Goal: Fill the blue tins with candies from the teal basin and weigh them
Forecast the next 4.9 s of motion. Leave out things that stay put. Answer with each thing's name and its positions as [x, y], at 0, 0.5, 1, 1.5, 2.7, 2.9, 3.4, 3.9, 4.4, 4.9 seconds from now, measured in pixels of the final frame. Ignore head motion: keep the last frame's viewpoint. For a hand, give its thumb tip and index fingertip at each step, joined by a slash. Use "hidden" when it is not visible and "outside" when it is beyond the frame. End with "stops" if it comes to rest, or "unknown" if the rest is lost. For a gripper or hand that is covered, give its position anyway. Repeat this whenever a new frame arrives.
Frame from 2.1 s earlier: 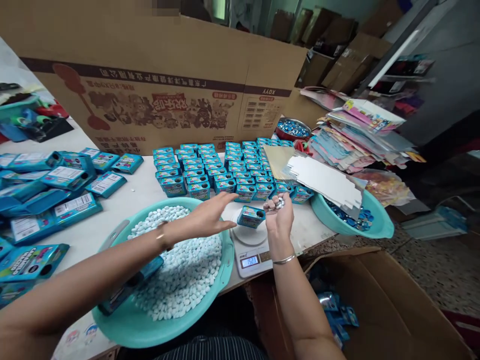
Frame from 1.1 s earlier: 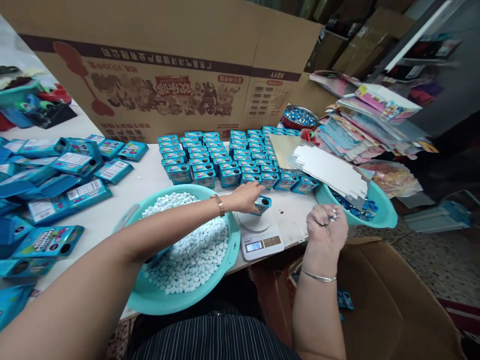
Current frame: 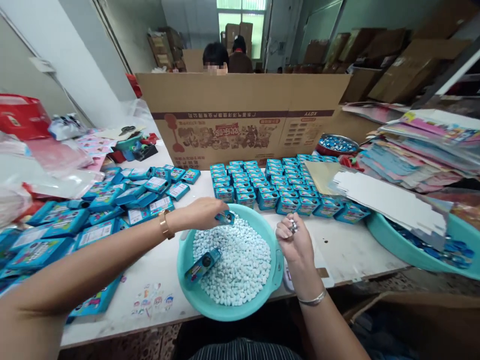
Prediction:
blue candy tin: [224, 217] [225, 219] [223, 220] [199, 187] [218, 166] stops
blue candy tin: [203, 266] [203, 266] [203, 266] [203, 266] [219, 233] [286, 218] [302, 229] stops
handful of white candies: [293, 226] [292, 224] [288, 222] [291, 226] [332, 239] [359, 254] [363, 251] [357, 237] [340, 218] [329, 214]
left hand: [221, 220]/[223, 219] [217, 224]/[226, 220] [210, 222]/[221, 221] [195, 189]/[199, 181] [220, 239]/[225, 225] [285, 225]/[287, 212] [302, 236]/[301, 198] [226, 231]/[216, 205] [237, 238]/[231, 215] [240, 239]/[234, 218]
right hand: [291, 207]/[293, 219] [289, 208]/[291, 220] [284, 207]/[287, 218] [285, 213]/[291, 221] [330, 226]/[334, 233] [361, 244]/[364, 248] [367, 240]/[367, 243] [360, 225]/[359, 225] [346, 202]/[342, 207] [334, 201]/[328, 206]

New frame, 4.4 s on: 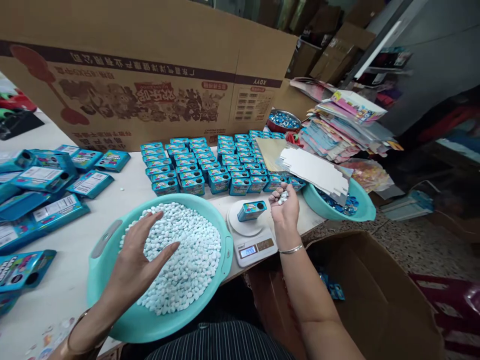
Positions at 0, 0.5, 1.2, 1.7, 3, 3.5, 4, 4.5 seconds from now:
handful of white candies: [283, 197] [274, 194] [291, 194] [286, 199] [307, 210] [296, 209] [276, 195] [302, 210]
left hand: [175, 241]/[165, 214] [180, 241]/[171, 216] [182, 239]/[172, 213] [239, 215]/[235, 190] [248, 212]/[247, 195] [251, 206]/[248, 208] [257, 200]/[258, 201] [240, 207]/[241, 199]
right hand: [288, 181]/[285, 186] [278, 181]/[273, 186] [293, 184]/[292, 187] [290, 191]/[290, 192] [308, 202]/[310, 204] [298, 198]/[298, 201] [280, 183]/[278, 187] [303, 201]/[303, 203]

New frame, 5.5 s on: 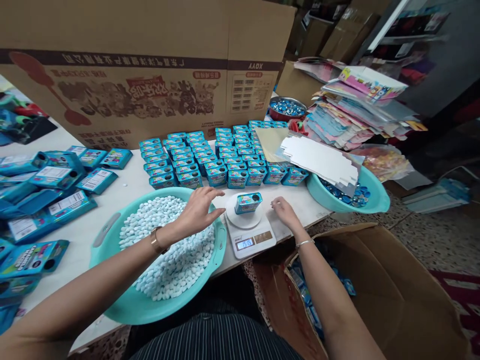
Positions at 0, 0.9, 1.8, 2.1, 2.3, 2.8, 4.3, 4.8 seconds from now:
blue candy tin: [247, 203] [254, 198] [250, 202] [250, 202] [250, 201] [250, 202] [132, 145] [133, 152]
handful of white candies: hidden [269, 182] [301, 206] hidden hidden hidden [284, 209] hidden
left hand: [224, 208]/[225, 196] [256, 209]/[253, 196] [248, 208]/[246, 193] [248, 209]/[247, 193] [249, 210]/[247, 193] [247, 210]/[245, 193] [136, 153]/[132, 142] [134, 150]/[130, 145]
right hand: [271, 199]/[276, 204] [271, 175]/[271, 180] [304, 198]/[305, 202] [299, 189]/[293, 198] [263, 196]/[264, 194] [268, 189]/[270, 190] [282, 198]/[282, 204] unknown

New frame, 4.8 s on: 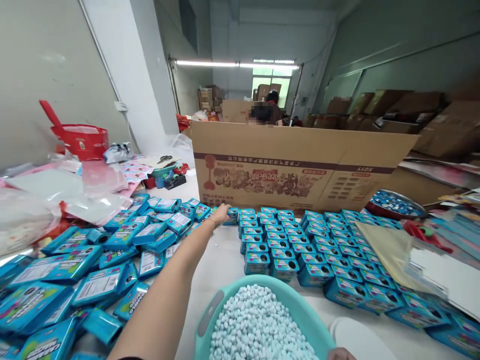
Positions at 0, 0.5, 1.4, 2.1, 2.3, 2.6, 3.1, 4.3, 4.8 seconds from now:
blue candy tin: hidden [216, 212] outside outside stops
blue candy tin: [101, 326] [101, 326] [101, 326] [103, 339] [101, 337] outside outside outside outside
left hand: [232, 214]/[229, 208] [219, 216]/[215, 212] [168, 342]/[183, 294] [93, 352]/[128, 322] [84, 357]/[116, 325] outside outside outside outside

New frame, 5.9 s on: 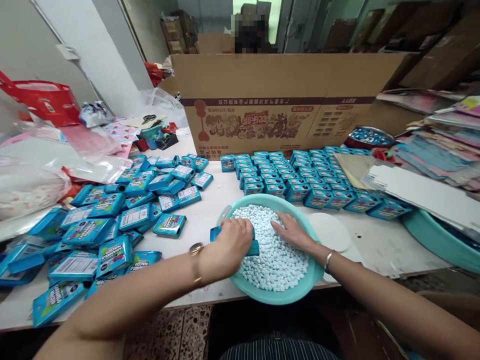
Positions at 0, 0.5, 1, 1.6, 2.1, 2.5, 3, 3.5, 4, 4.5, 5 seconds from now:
blue candy tin: [234, 238] [262, 230] [259, 220] [258, 219] [261, 221] [262, 221] [253, 226] [258, 227] [255, 223] [256, 218] [257, 214]
blue candy tin: [247, 248] [258, 241] [253, 231] [255, 230] [259, 232] [261, 231] [252, 240] [258, 240] [253, 237] [255, 229] [257, 226]
scoop of white candies: hidden [270, 230] [269, 217] [271, 219] [270, 220] [268, 216] [269, 219] [269, 221] [270, 224] [270, 219] [270, 216]
left hand: [246, 245]/[249, 233] [245, 244]/[255, 230] [254, 241]/[249, 213] [254, 240]/[253, 213] [255, 241]/[254, 214] [257, 239]/[253, 212] [247, 252]/[253, 227] [250, 250]/[255, 229] [255, 240]/[249, 212] [258, 240]/[253, 211] [260, 238]/[256, 209]
right hand: [271, 223]/[273, 213] [271, 208]/[268, 214] [274, 199]/[269, 200] [274, 199]/[270, 205] [272, 199]/[265, 205] [271, 195]/[261, 203] [284, 213]/[276, 211] unknown

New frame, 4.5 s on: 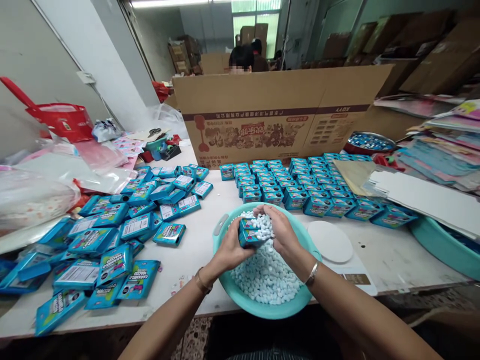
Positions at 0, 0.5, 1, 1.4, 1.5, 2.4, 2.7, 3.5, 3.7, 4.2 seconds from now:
blue candy tin: [248, 226] [249, 223] [253, 228] [253, 231] [252, 232] [250, 237] [251, 233] [251, 232] [252, 225] [243, 222]
blue candy tin: [251, 237] [252, 234] [253, 242] [249, 246] [250, 247] [251, 249] [251, 247] [248, 246] [250, 239] [236, 237]
scoop of white candies: [264, 227] [263, 225] hidden hidden hidden [263, 228] [270, 226] [274, 233] [277, 232] hidden
left hand: [254, 249]/[249, 219] [256, 246]/[252, 217] [255, 253]/[249, 220] [256, 260]/[249, 222] [255, 260]/[251, 225] [245, 261]/[246, 230] [253, 260]/[248, 226] [256, 256]/[247, 223] [256, 253]/[248, 220] [247, 250]/[241, 217]
right hand: [262, 204]/[259, 209] [268, 201]/[256, 210] [282, 201]/[269, 207] [287, 209]/[277, 212] [287, 211]/[277, 214] [266, 211]/[264, 214] [276, 205]/[274, 211] [279, 214]/[278, 217] [280, 218]/[280, 220] [272, 227]/[268, 219]

